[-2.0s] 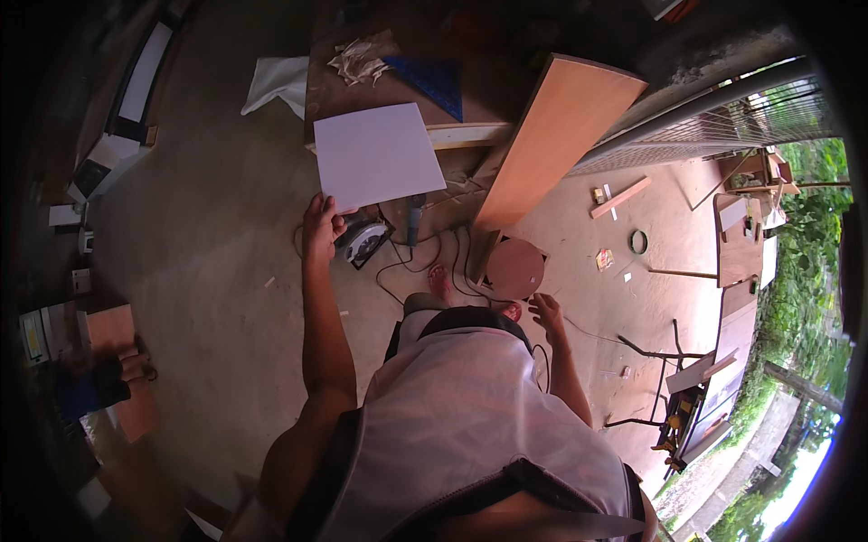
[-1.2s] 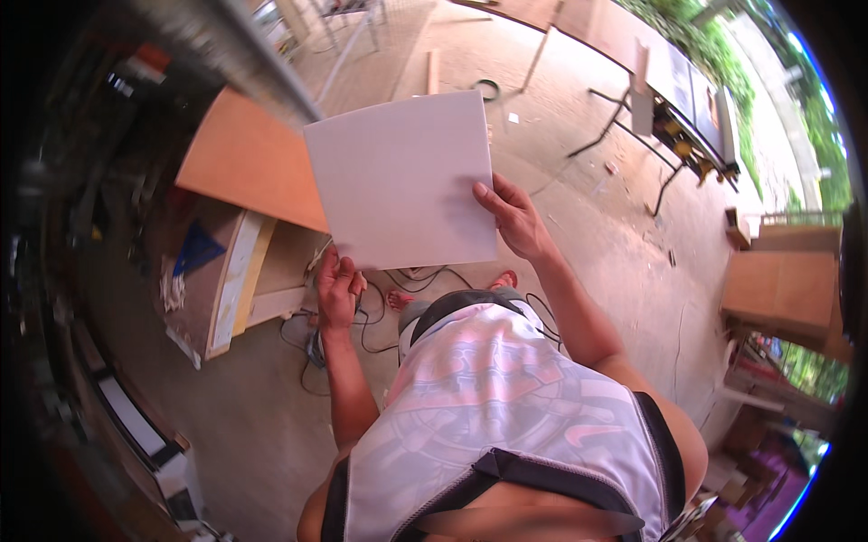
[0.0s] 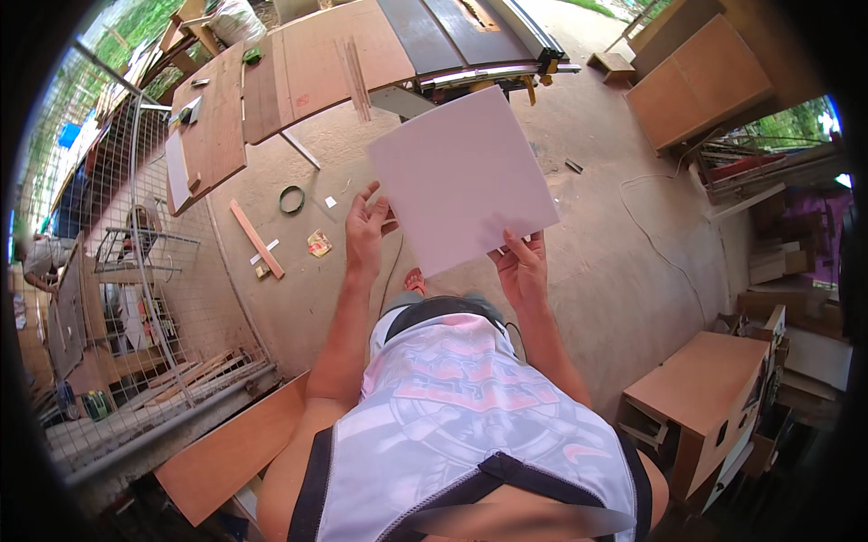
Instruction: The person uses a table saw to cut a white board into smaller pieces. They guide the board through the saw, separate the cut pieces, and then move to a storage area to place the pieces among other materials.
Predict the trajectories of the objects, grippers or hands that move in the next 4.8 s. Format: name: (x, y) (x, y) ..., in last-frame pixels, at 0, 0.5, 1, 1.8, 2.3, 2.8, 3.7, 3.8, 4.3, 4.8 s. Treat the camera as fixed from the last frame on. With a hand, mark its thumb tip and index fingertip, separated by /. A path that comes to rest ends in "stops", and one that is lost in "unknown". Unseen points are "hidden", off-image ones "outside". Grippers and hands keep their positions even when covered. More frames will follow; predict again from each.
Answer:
white board: (462, 180) (503, 102) (504, 54) outside (522, 3) (509, 15) (492, 62) stops
left hand: (384, 194)/(377, 182) (458, 138)/(446, 124) (468, 72)/(461, 70) outside/(466, 1) (527, 7)/(504, 1) (502, 39)/(483, 27) (476, 83)/(463, 73) (476, 85)/(464, 74) (445, 127)/(447, 130) (427, 117)/(430, 112)
right hand: (509, 230)/(521, 207) (529, 135)/(537, 123) (532, 67)/(528, 69) (552, 5)/(539, 9) (564, 29)/(557, 31) (555, 40)/(547, 40) (530, 83)/(525, 93) stops

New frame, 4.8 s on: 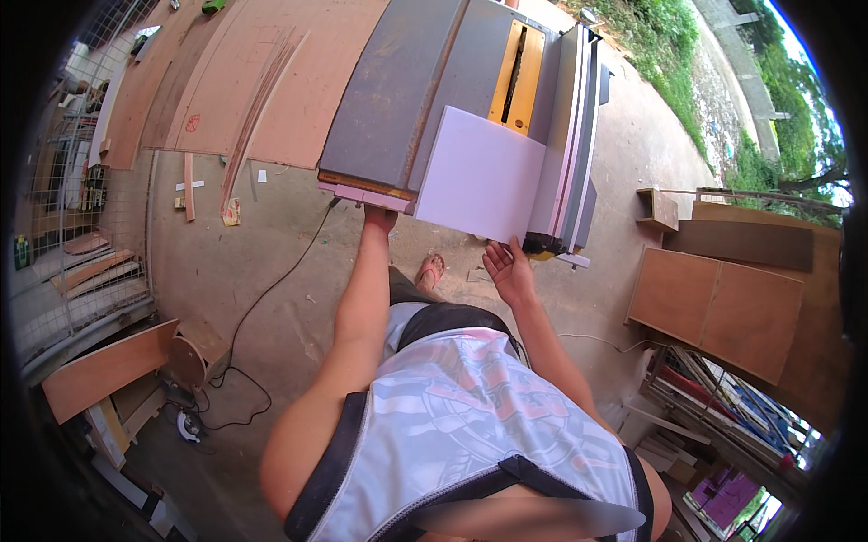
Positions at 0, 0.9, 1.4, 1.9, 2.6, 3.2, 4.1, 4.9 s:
white board: (483, 176) (482, 178) (482, 173) (490, 154) (492, 148) (492, 146) (495, 140) (498, 133)
left hand: (366, 180)/(379, 170) (390, 225)/(387, 205) (432, 217)/(439, 190) (441, 195)/(446, 170) (444, 187)/(449, 162) unknown
right hand: (514, 238)/(501, 243) (498, 256)/(505, 250) (513, 237)/(516, 215) (519, 215)/(523, 192) (524, 208)/(525, 184) (525, 207)/(526, 182) (527, 201)/(528, 176) (527, 194)/(530, 168)

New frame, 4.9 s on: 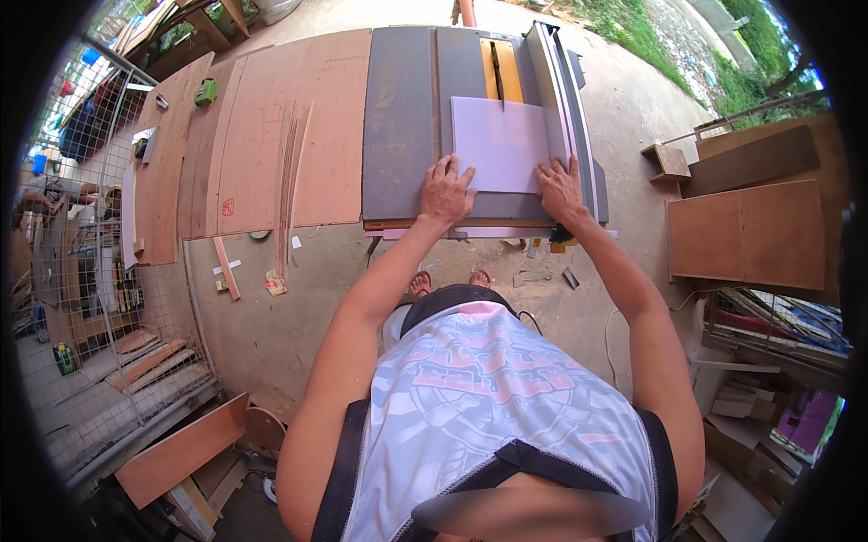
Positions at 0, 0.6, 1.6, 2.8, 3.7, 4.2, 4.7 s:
white board: (502, 145) (503, 145) (502, 131) (502, 119) (501, 111) (499, 106) (498, 104)
right hand: (544, 191)/(539, 167) (545, 189)/(539, 166) (545, 176)/(539, 152) (542, 163)/(538, 140) (541, 155)/(536, 132) (541, 150)/(536, 128) (541, 147)/(536, 125)

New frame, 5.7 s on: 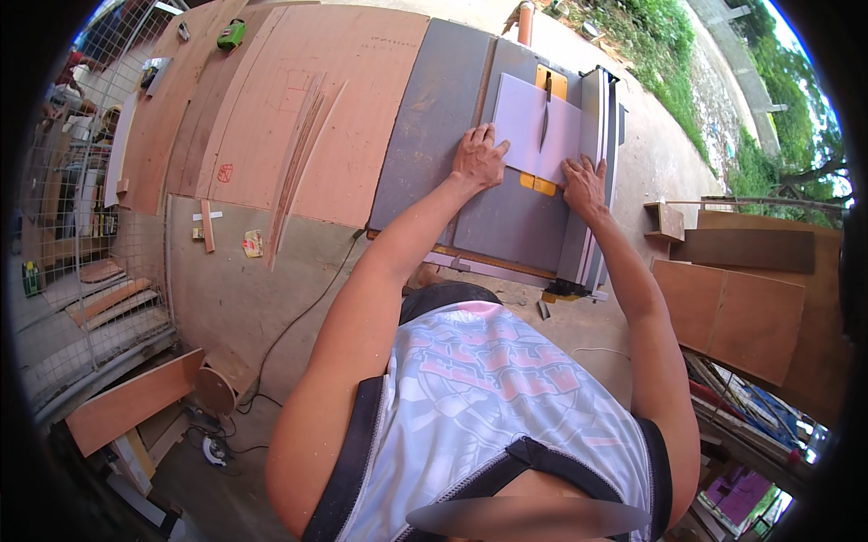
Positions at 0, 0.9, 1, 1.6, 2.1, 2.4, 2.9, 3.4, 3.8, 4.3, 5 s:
white board: (537, 130) (539, 122) (538, 123) (538, 119) (538, 114) (536, 113) (538, 111) (538, 109) (521, 103) (517, 91) (513, 82)
narrow white board piece: hidden hidden hidden hidden hidden hidden hidden hidden (569, 106) (565, 85) (562, 61)
left hand: (500, 160)/(505, 140) (502, 151)/(508, 133) (503, 151)/(509, 133) (503, 145)/(509, 130) (504, 143)/(510, 126) (504, 140)/(509, 125) (503, 137)/(509, 122) (504, 136)/(510, 119) (502, 138)/(507, 119) (486, 124)/(486, 106) (501, 131)/(472, 95)

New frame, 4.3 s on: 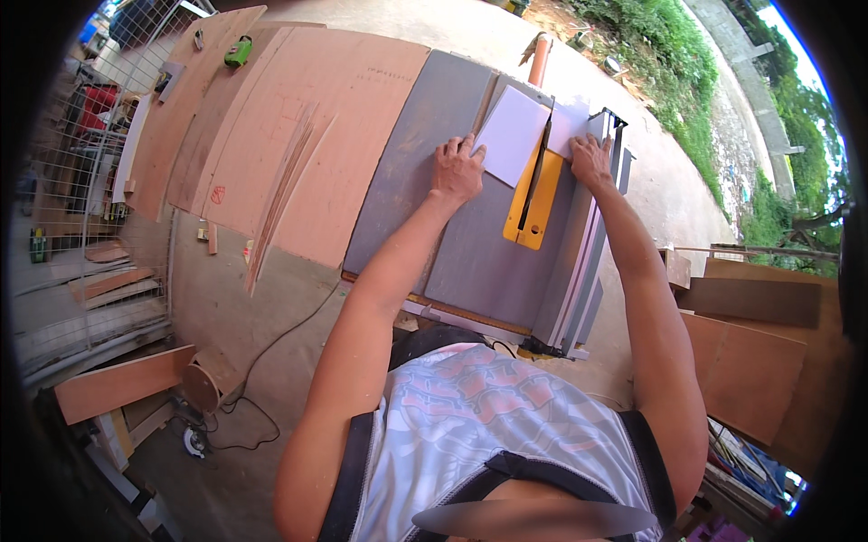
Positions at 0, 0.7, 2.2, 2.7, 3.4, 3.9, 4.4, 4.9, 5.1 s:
white board: (511, 135) (507, 126) (426, 231) (432, 213) (453, 237) (499, 285) (495, 305) (498, 344) (505, 367)
narrow white board piece: (570, 127) (569, 101) (342, 261) (301, 216) (308, 226) stops
left hand: (479, 167)/(481, 148) (495, 175)/(467, 135) (336, 271)/(359, 253) (293, 228)/(286, 215) (387, 287)/(381, 266) (453, 324)/(451, 292) (454, 343)/(454, 312) (442, 386)/(447, 351) (445, 402)/(453, 367)
right hand: (573, 158)/(574, 143) (583, 132)/(574, 116) (401, 277)/(391, 264) (385, 293)/(408, 238) (446, 301)/(456, 284) (499, 329)/(506, 320) (513, 341)/(499, 338) (517, 377)/(512, 377) (533, 380)/(522, 385)

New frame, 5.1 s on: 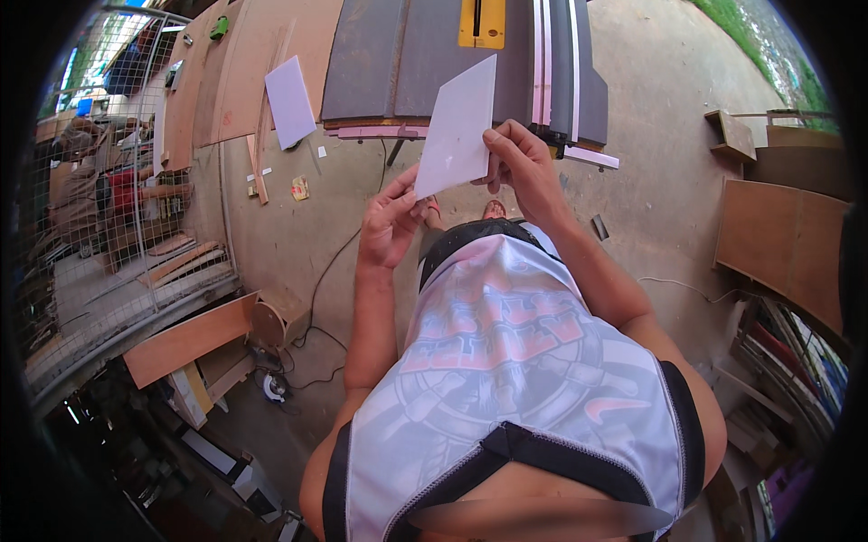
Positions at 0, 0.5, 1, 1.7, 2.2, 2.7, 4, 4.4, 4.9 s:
white board: (457, 130) (465, 127) (460, 121) (461, 114) (453, 101) (477, 112) (498, 84) (499, 77) (498, 67)
left hand: (411, 196)/(421, 164) (406, 170)/(425, 155) (403, 129)/(416, 145) (402, 124)/(418, 129) (423, 152)/(416, 114) (491, 181)/(485, 150) (463, 141)/(463, 118) (464, 128)/(467, 107) (465, 117)/(467, 96)
right hand: (490, 133)/(488, 151) (509, 118)/(504, 139) (511, 111)/(514, 123) (512, 115)/(509, 131) (497, 140)/(485, 151) (491, 141)/(466, 153) (495, 147)/(499, 116) (504, 134)/(511, 86) (502, 115)/(505, 75)

